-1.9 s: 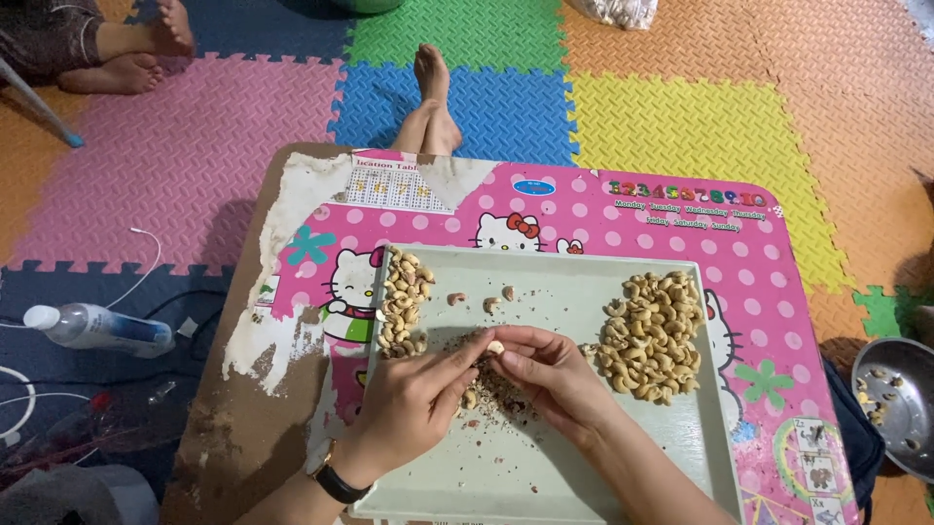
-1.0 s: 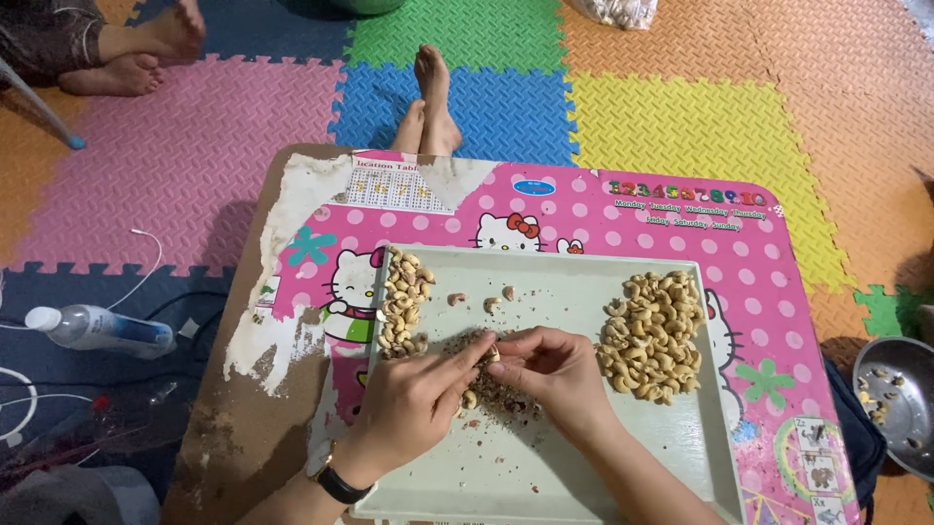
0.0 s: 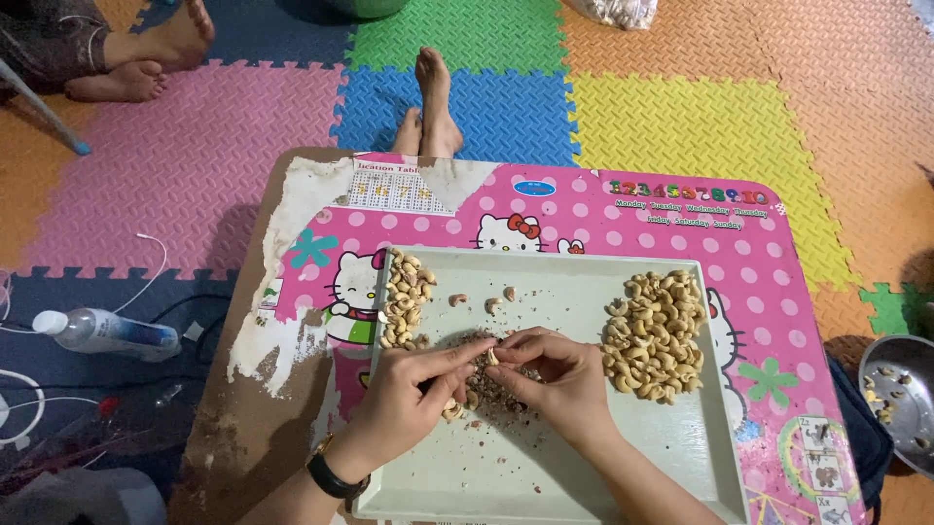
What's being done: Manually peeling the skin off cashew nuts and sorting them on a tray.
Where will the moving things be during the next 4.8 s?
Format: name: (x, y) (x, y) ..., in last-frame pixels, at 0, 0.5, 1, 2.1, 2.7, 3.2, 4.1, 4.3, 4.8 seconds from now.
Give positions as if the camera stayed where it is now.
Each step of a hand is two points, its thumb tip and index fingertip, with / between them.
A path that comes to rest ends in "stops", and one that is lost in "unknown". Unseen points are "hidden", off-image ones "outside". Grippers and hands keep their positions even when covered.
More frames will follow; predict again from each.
small dark peeling knife: (461, 367) (454, 364) (447, 360) (375, 351) (382, 356) (422, 365) (449, 364) (449, 365) (458, 365)
left hand: (460, 374)/(492, 342) (459, 373)/(492, 334) (454, 361)/(470, 337) (400, 340)/(405, 319) (404, 356)/(407, 328) (439, 365)/(445, 349) (446, 383)/(464, 336) stops
right hand: (497, 378)/(501, 365) (497, 378)/(502, 366) (509, 355)/(492, 336) (421, 320)/(401, 299) (417, 324)/(398, 299) (482, 352)/(465, 340) (485, 364)/(485, 348) (488, 363)/(487, 347) (485, 365)/(479, 346)

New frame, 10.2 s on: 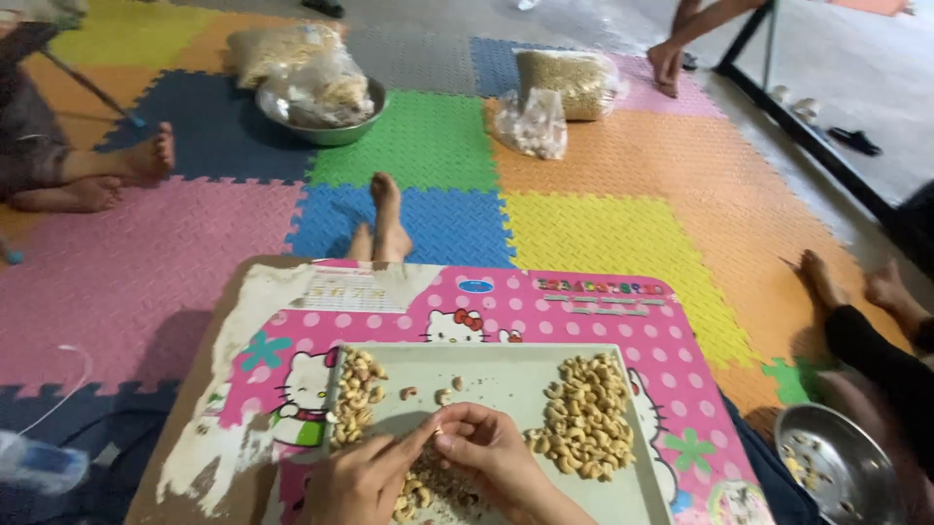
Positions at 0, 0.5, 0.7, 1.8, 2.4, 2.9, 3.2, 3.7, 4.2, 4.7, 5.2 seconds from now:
left hand: (396, 462)/(435, 420) (399, 448)/(425, 428) (397, 453)/(421, 429) (402, 459)/(430, 430) (394, 461)/(431, 432) (394, 461)/(433, 429) (391, 462)/(426, 437) (394, 462)/(430, 439) (397, 456)/(432, 420) (393, 457)/(405, 437) (401, 446)/(397, 448)

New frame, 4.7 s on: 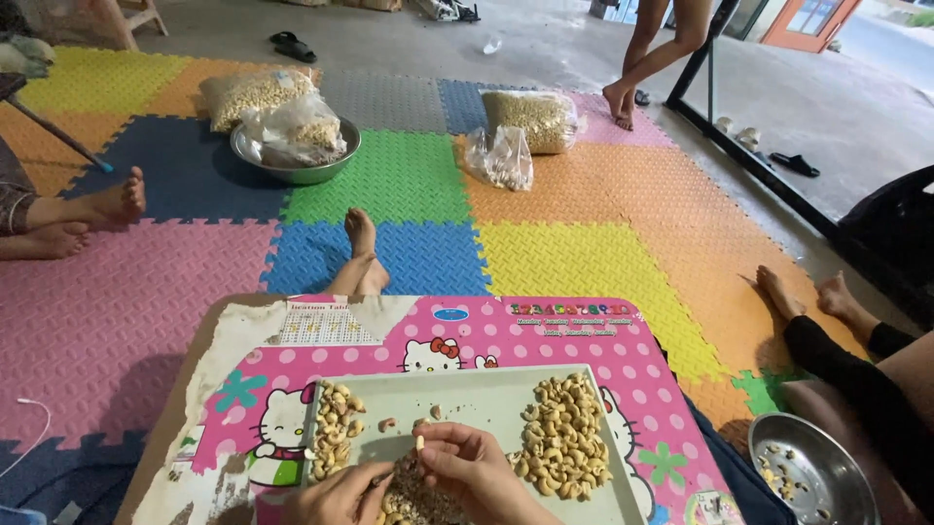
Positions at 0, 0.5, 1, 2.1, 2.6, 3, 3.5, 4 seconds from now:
small dark peeling knife: (379, 480) (377, 485) (372, 476) (398, 465) hidden hidden hidden hidden
left hand: (373, 488)/(385, 466) (382, 477)/(378, 480) (394, 481)/(377, 456) (381, 485)/(403, 433) (379, 469)/(409, 429) (403, 464)/(421, 425) (400, 470)/(409, 430) (398, 477)/(408, 437)
right hand: (428, 453)/(417, 435) (430, 453)/(419, 437) (429, 456)/(418, 443) (423, 472)/(411, 448) (432, 444)/(416, 429) (439, 444)/(422, 439) (435, 453)/(421, 454) (429, 458)/(413, 459)

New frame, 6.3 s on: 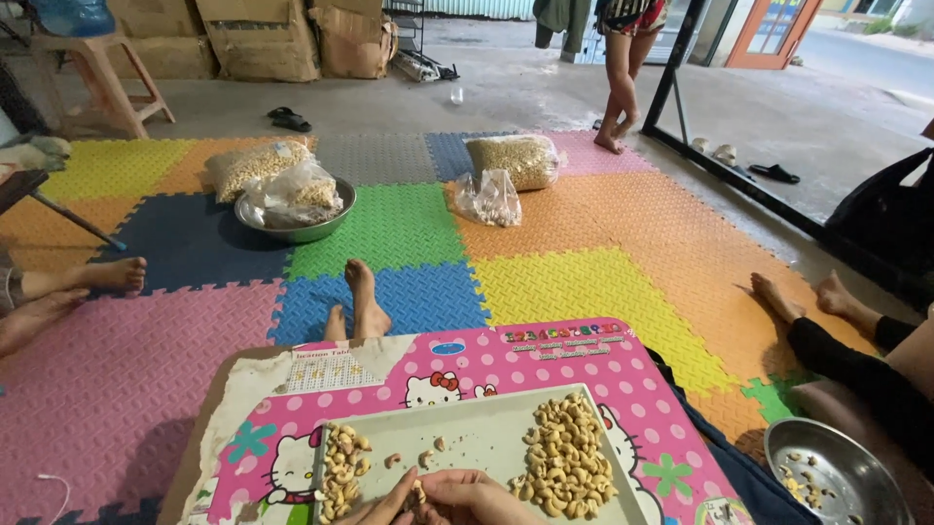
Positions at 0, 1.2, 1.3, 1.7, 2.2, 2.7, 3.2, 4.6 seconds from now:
cashew nut with skin patches: (419, 491) (410, 460) (408, 464) (407, 474) (409, 483) stops
small dark peeling knife: hidden (389, 463) (388, 466) (383, 473) (384, 477) (386, 481) hidden (389, 483)
left hand: (407, 522)/(411, 472) (382, 475)/(394, 429) (381, 479)/(393, 434) (375, 480)/(392, 444) (382, 487)/(398, 455) stops
right hand: (434, 487)/(417, 490) (423, 462)/(415, 455) (421, 465)/(414, 460) (418, 474)/(413, 472) (420, 481)/(417, 478) stops

